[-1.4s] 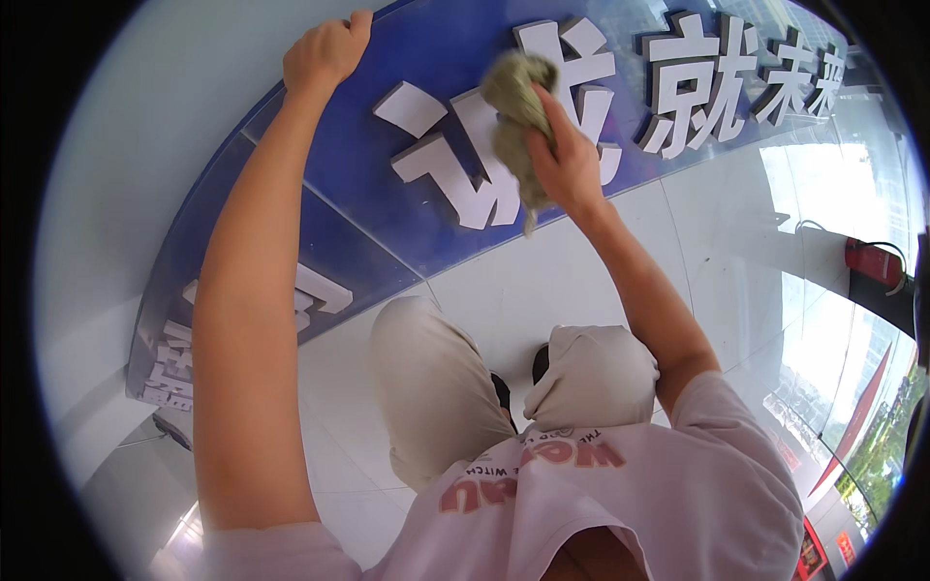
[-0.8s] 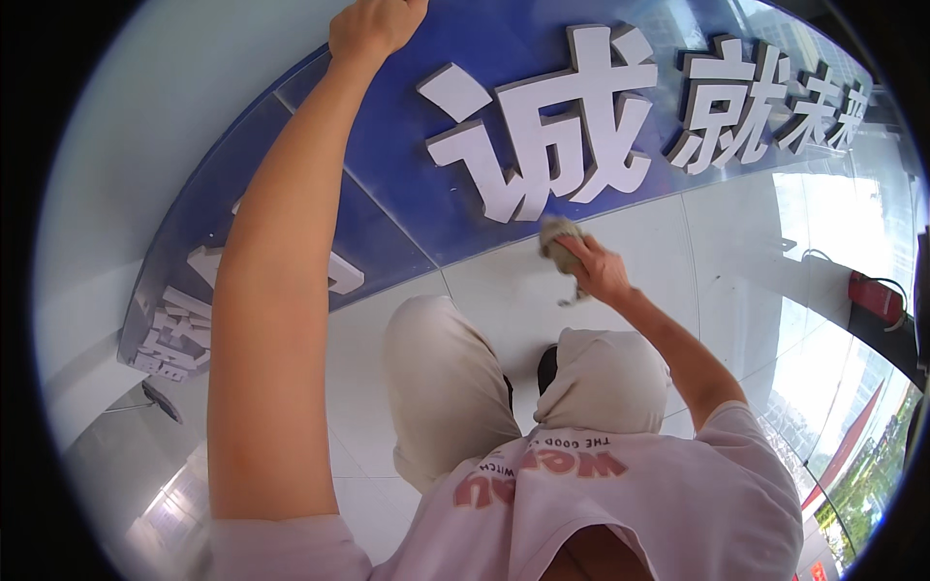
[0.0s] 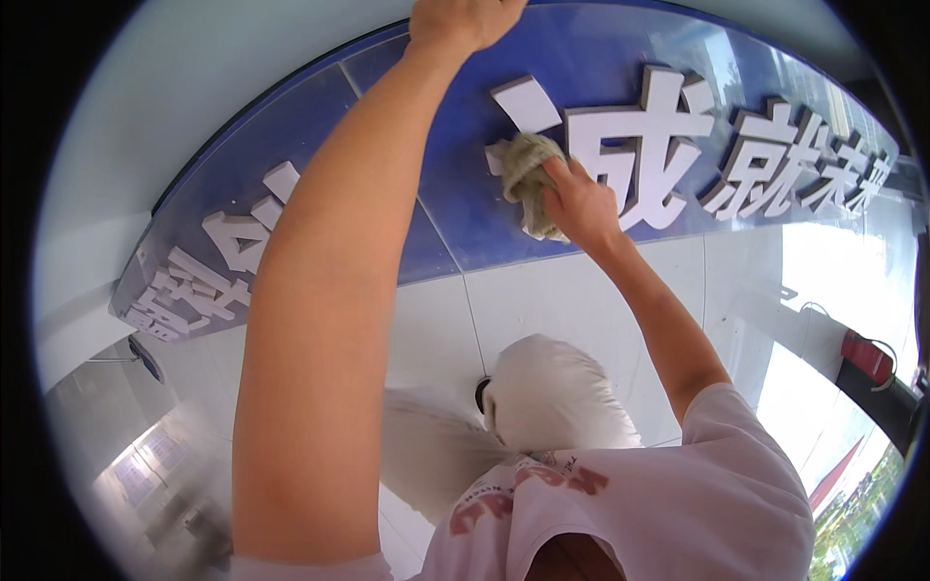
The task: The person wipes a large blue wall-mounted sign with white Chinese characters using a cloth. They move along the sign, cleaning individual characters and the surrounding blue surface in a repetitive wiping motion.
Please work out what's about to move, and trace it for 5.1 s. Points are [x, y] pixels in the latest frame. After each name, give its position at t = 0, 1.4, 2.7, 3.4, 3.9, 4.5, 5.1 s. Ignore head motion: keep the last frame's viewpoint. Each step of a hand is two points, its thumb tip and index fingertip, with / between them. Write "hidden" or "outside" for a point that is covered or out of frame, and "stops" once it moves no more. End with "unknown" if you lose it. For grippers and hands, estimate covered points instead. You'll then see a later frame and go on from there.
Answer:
olive green cleaning cloth: [529, 177] [454, 228] [478, 200] [532, 35] [438, 201] [414, 123] [501, 237]
left hand: outside/[479, 14] [373, 379]/[370, 354] [383, 337]/[385, 329] [377, 382]/[368, 360] [307, 343]/[305, 323] [256, 98]/[259, 99] [251, 96]/[252, 105]
right hand: [550, 188]/[547, 166] [462, 235]/[448, 207] [478, 239]/[463, 239] [573, 41]/[544, 14] [450, 238]/[425, 222] [405, 165]/[401, 136] [476, 241]/[493, 220]

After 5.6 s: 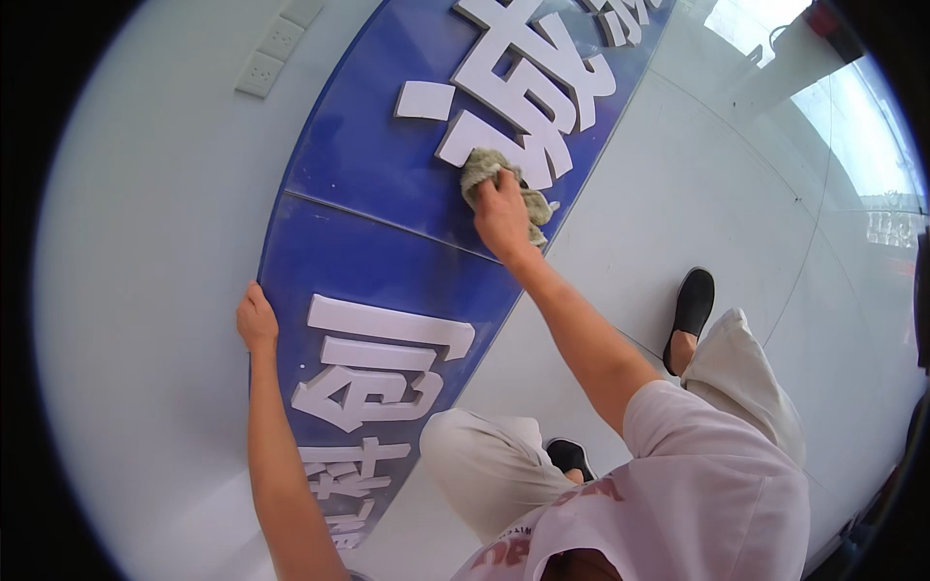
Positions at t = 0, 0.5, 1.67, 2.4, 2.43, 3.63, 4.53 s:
olive green cleaning cloth: [501, 189] [578, 189] [544, 250] [525, 175] [527, 173] [473, 145] [343, 195]
right hand: [485, 198]/[484, 187] [571, 178]/[581, 163] [542, 248]/[545, 225] [523, 166]/[525, 149] [521, 165]/[524, 148] [476, 112]/[479, 113] [342, 169]/[344, 152]

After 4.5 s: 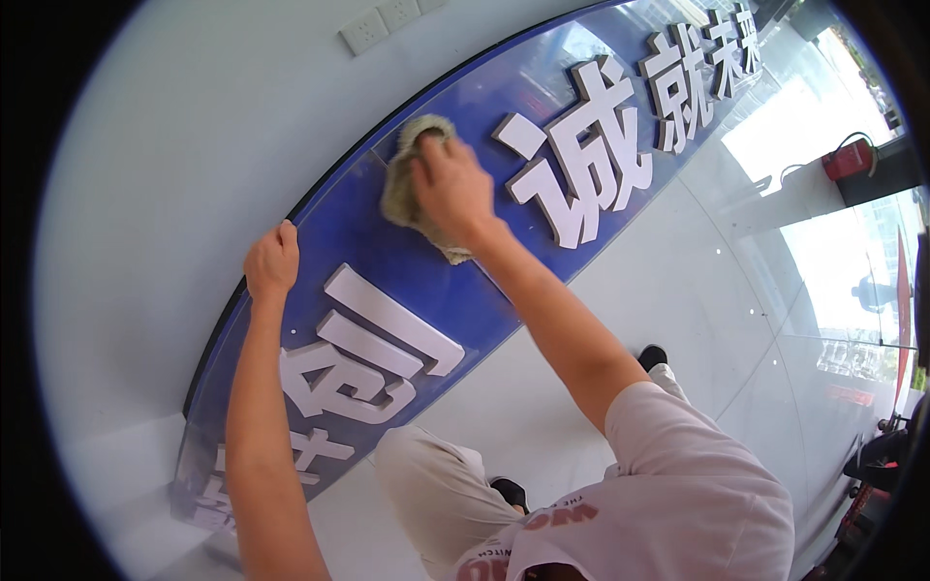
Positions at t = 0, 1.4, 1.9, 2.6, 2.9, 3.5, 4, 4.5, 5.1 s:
olive green cleaning cloth: [417, 182] [444, 227] [597, 254] [629, 209] [609, 200] [618, 191] [621, 199] [624, 212] [609, 245]
left hand: [284, 219]/[284, 240] [264, 227]/[260, 243] [263, 227]/[260, 243] [275, 225]/[273, 242] [271, 228]/[269, 243] [265, 235]/[262, 244] [249, 230]/[243, 233] [254, 237]/[248, 252] [257, 231]/[253, 235]
right hand: [429, 158]/[436, 144] [412, 232]/[411, 211] [609, 226]/[615, 217] [615, 200]/[626, 187] [619, 200]/[621, 186] [589, 166]/[601, 157] [591, 159]/[593, 160] [592, 183]/[603, 178] [583, 235]/[589, 227]

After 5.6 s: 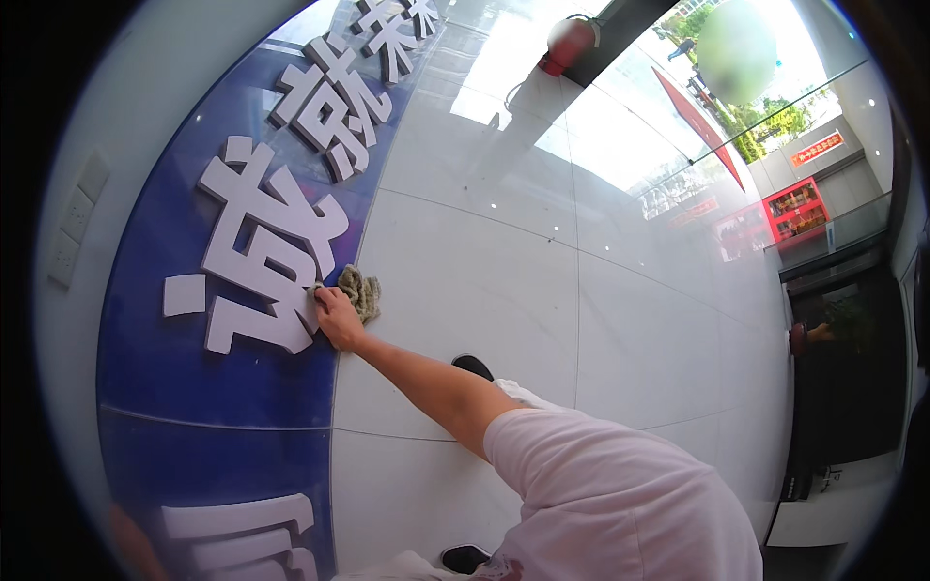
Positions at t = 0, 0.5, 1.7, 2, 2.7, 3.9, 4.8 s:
olive green cleaning cloth: [355, 295] [355, 383] [206, 484] [168, 472] [152, 505] [351, 477] [223, 523]
left hand: [111, 498]/[113, 501] [115, 501]/[121, 507] [110, 476]/[128, 483] [94, 487]/[107, 472] unknown
right hand: [320, 306]/[316, 296] [326, 420]/[321, 402] [215, 471]/[192, 472] [177, 456]/[152, 443] [161, 498]/[145, 508] [336, 493]/[330, 467] [197, 559]/[178, 516]

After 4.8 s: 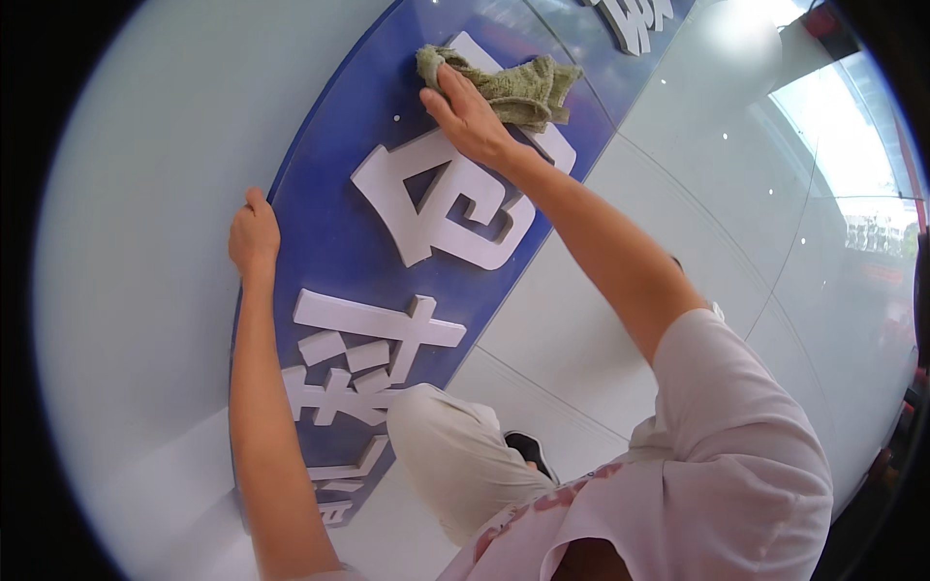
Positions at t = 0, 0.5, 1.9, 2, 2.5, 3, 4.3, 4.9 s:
olive green cleaning cloth: [509, 87] [573, 181] [549, 222] [558, 228] [558, 222] [554, 238] [492, 168] [502, 179]
left hand: [252, 189]/[264, 221] [255, 186]/[270, 220] [240, 198]/[248, 224] [237, 198]/[246, 225] [238, 196]/[245, 222] [244, 193]/[251, 220] [250, 192]/[261, 223] [246, 191]/[254, 217]
right hand: [426, 112]/[436, 77] [498, 162]/[521, 141] [515, 223]/[530, 204] [531, 217]/[544, 204] [527, 215]/[533, 198] [538, 214]/[533, 215] [438, 172]/[455, 151] [445, 167]/[458, 156]

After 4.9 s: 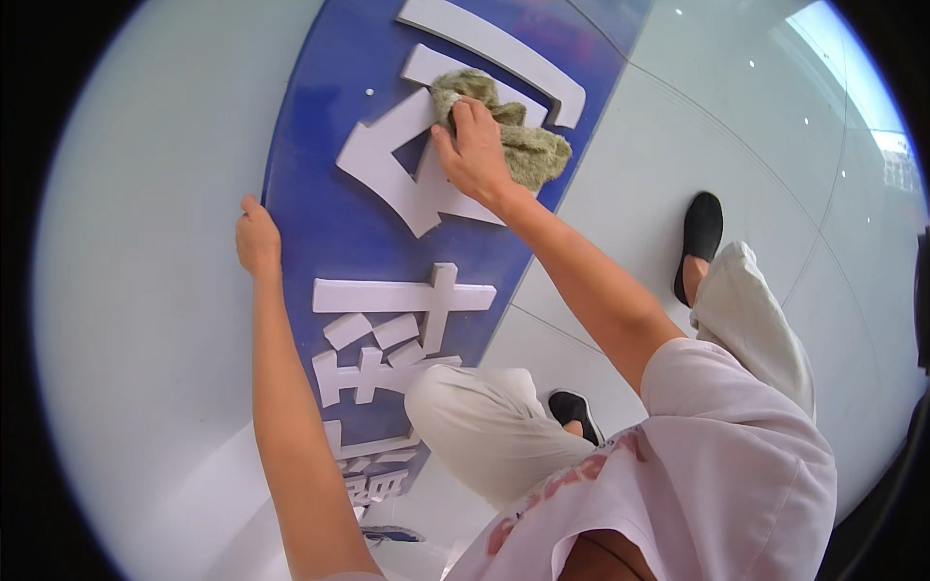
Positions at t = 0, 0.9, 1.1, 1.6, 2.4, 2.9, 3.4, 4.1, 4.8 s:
olive green cleaning cloth: [501, 128] [538, 146] [531, 143] [427, 77] [416, 102] [364, 100] [397, 228] [417, 265] [495, 241]
left hand: [245, 197]/[262, 217] [247, 200]/[265, 224] [250, 195]/[273, 221] [255, 194]/[283, 218] [265, 180]/[292, 198] [253, 309]/[280, 316] [253, 308]/[280, 313] [256, 309]/[278, 315] [251, 321]/[268, 328]
right hand: [437, 127]/[450, 112] [495, 165]/[513, 144] [500, 134]/[509, 135] [391, 120]/[404, 96] [379, 129]/[362, 118] [316, 64]/[321, 21] [411, 239]/[368, 200] [387, 220]/[357, 198] [476, 286]/[455, 256]

